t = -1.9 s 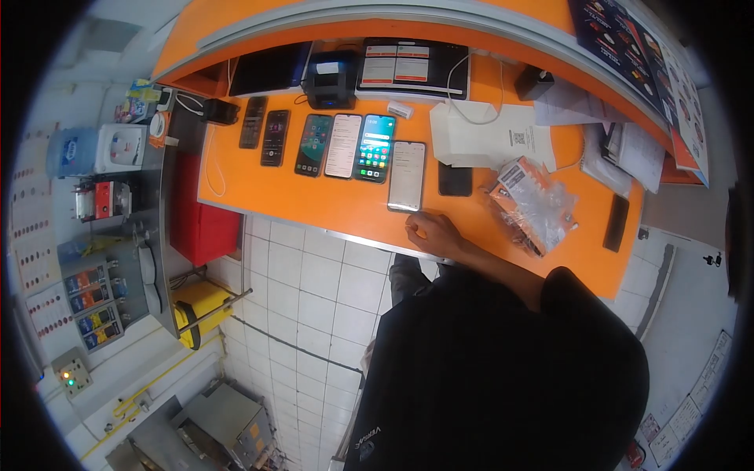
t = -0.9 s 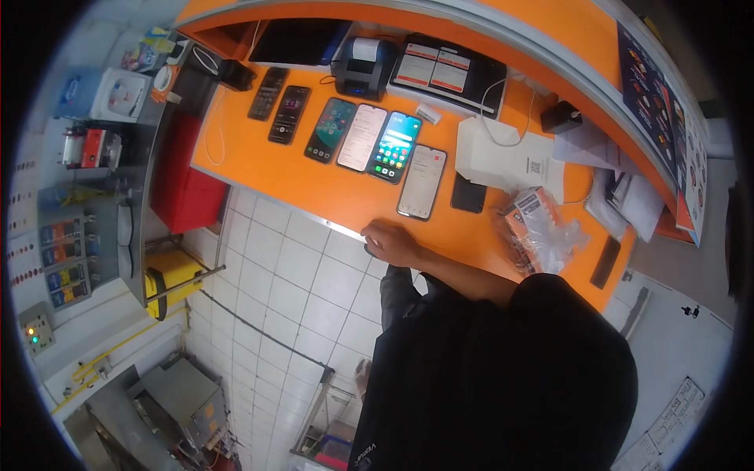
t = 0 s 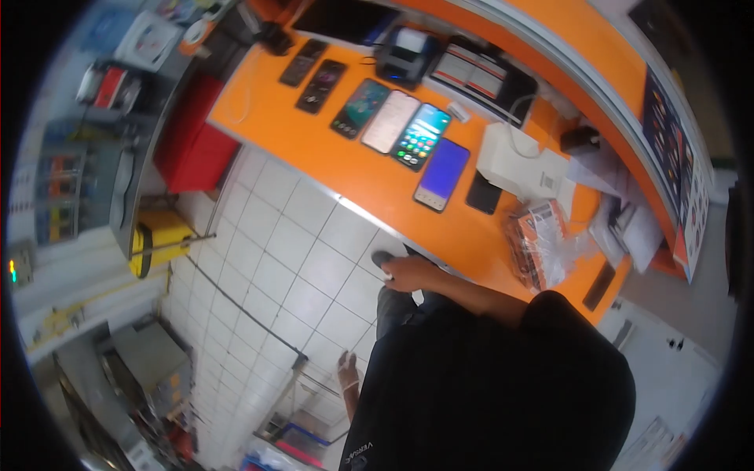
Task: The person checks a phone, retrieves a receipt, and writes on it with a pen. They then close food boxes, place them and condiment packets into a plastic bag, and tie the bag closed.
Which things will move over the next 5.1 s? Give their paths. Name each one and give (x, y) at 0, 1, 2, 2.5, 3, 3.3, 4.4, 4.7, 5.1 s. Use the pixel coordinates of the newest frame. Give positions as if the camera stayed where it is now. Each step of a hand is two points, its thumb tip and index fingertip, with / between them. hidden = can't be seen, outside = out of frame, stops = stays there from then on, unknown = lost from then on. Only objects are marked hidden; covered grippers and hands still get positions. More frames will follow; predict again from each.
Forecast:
left hand: (355, 356)/(348, 350) (384, 470)/(383, 465) outside outside outside outside outside outside outside
right hand: (388, 279)/(392, 271) (368, 384)/(370, 379) outside outside outside outside outside outside outside

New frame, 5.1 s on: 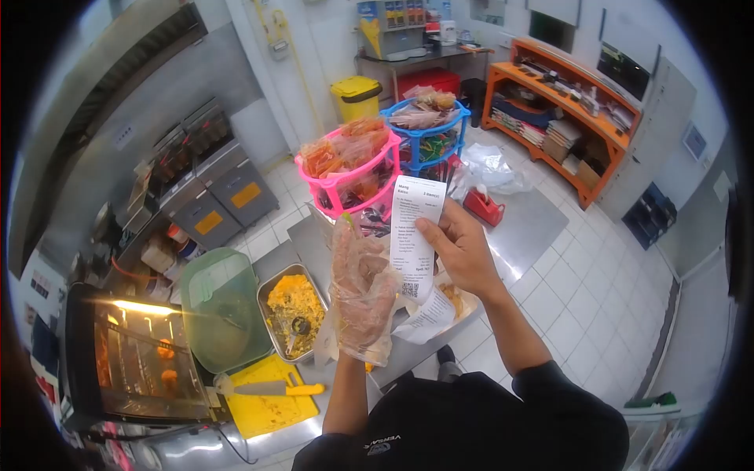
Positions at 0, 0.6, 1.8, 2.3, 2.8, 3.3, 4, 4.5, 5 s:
white paper receipt: (413, 244) (451, 177) (419, 191) (376, 235) (372, 243) (369, 241) (371, 257) (361, 283) (340, 299)
brown sauce packet: hidden hidden hidden (427, 103) (426, 98) (430, 145) (432, 246) (413, 264) (397, 278)
left hand: (397, 283)/(344, 227) (459, 192)/(434, 165) (421, 206)/(402, 185) (387, 252)/(354, 235) (377, 255)/(347, 243) (377, 256)/(346, 243) (378, 270)/(347, 257) (368, 298)/(338, 284) (347, 308)/(319, 302)
right hand: (420, 226)/(412, 202) (456, 166)/(444, 153) (452, 122)/(448, 118) (422, 105)/(423, 99) (428, 78)/(426, 84) (406, 114)/(413, 112) (421, 231)/(424, 234) (365, 258)/(363, 255) (383, 288)/(379, 284)

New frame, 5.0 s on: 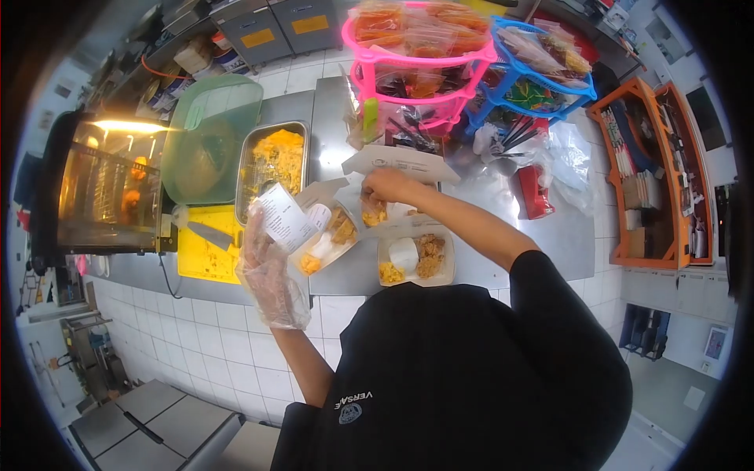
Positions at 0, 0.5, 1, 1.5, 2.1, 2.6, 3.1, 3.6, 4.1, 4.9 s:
white paper receipt: (286, 218) (287, 216) (262, 237) (266, 205) (253, 239) (235, 225) (228, 242) (297, 233) (340, 265) (349, 243)
brown sauce packet: (393, 203) (374, 203) (376, 191) stops
brown sauce packet: hidden hidden (391, 196) (390, 243) (386, 250) stops
orange sauce packet: hidden hidden hidden hidden (462, 24) (464, 52) (290, 232) (298, 231) stops
left hand: (285, 236)/(262, 208) (287, 232)/(265, 202) (264, 256)/(242, 229) (268, 230)/(253, 196) (251, 260)/(230, 231) (238, 245)/(222, 222) (223, 262)/(209, 238) (280, 256)/(250, 236) (330, 299)/(286, 275) (331, 274)/(291, 246)
right hand: (374, 201)/(373, 194) (372, 209)/(374, 203) (390, 197)/(398, 196) (394, 233)/(399, 227) (469, 43)/(475, 30) (458, 39)/(451, 24) (293, 234)/(291, 226) (497, 119)/(490, 115) (480, 109)/(481, 104) (521, 119)/(517, 113)

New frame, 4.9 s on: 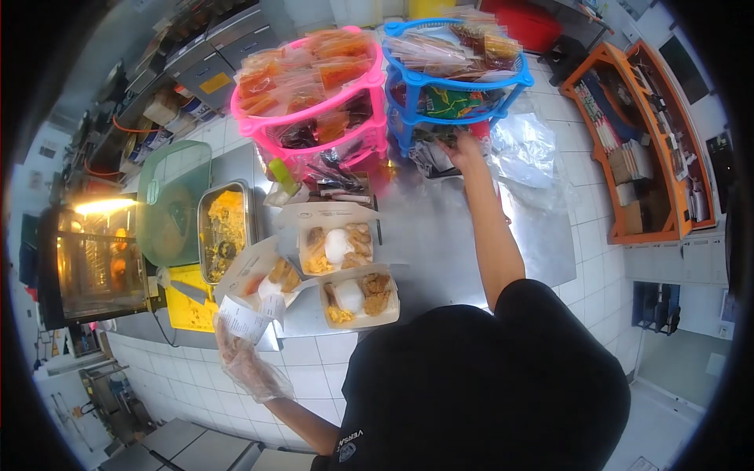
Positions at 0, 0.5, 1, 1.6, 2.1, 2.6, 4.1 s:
white paper receipt: (247, 319) (223, 314) (200, 332) (191, 325) (288, 328) (453, 259) (474, 235)
green condiment packet: (442, 141) (426, 166) (314, 240) stops
green condiment packet: hidden (451, 196) (355, 241) (361, 300) hidden hidden (368, 306)
green condiment packet: hidden (464, 201) (367, 236) (317, 271) (286, 292) stops
left hand: (248, 341)/(219, 317) (227, 329)/(210, 310) (207, 340)/(192, 326) (194, 330)/(187, 314) (270, 353)/(275, 318) (382, 216)/(366, 197) (473, 225)/(459, 223)
right hand: (454, 129)/(451, 122) (433, 176)/(424, 174) (320, 266)/(334, 264) (319, 317)/(323, 308) (309, 319)/(308, 313) (404, 290)/(410, 266) (507, 261)/(508, 264)

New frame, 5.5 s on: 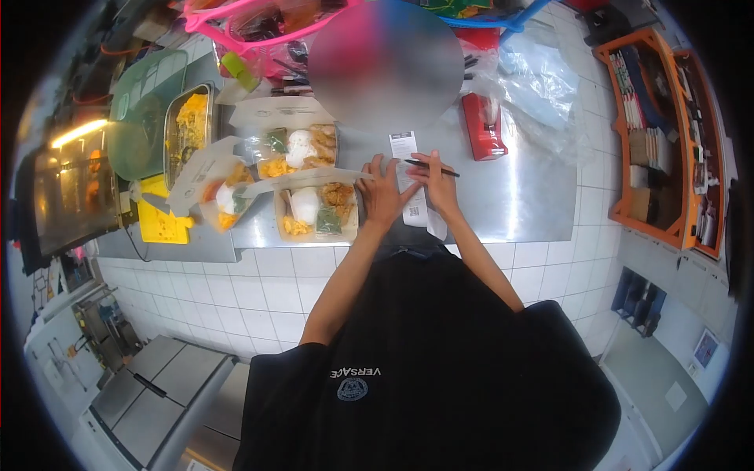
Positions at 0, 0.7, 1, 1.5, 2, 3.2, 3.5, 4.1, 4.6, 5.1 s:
orange Mang Katsu food box: (316, 208) (316, 208) (316, 208) (316, 208) (316, 208) (316, 208) (316, 208) (327, 211) (334, 209) (333, 205)
black pen: (432, 168) (437, 184) (438, 184) (438, 186) (437, 194) (440, 200) (440, 202) (407, 176) (378, 155) (378, 155)
left hand: (415, 185)/(396, 161) (420, 194)/(394, 162) (422, 195)/(396, 160) (422, 196)/(397, 161) (422, 200)/(396, 160) (423, 205)/(395, 158) (423, 204)/(394, 158) (308, 194)/(302, 179) (295, 223)/(278, 199) (267, 208)/(276, 199)
right hand: (429, 153)/(414, 157) (416, 176)/(417, 174) (418, 178)/(418, 176) (418, 181)/(418, 179) (417, 189)/(417, 186) (420, 195)/(420, 192) (421, 196)/(422, 192) (392, 166)/(378, 144) (345, 212)/(360, 197) (338, 197)/(354, 204)

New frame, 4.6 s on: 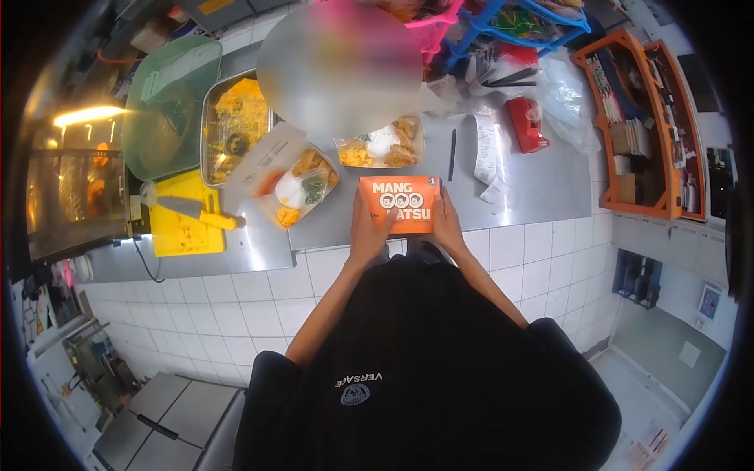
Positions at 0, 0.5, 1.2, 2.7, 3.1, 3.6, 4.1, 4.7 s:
orange Mang Katsu food box: (399, 204) (404, 197) (401, 203) (393, 199) (393, 192) (392, 194) (415, 184) (417, 185)
left hand: (392, 207)/(362, 186) (372, 187)/(368, 183) (372, 199)/(367, 188) (384, 225)/(392, 204) (385, 223)/(393, 205) (391, 225)/(406, 209) (434, 210)/(442, 199) (435, 211)/(435, 207)
right hand: (435, 196)/(440, 185) (438, 179)/(442, 189) (442, 189)/(440, 193) (427, 219)/(417, 193) (429, 211)/(416, 195) (471, 178)/(474, 162) (549, 137)/(543, 139) (445, 197)/(444, 207)

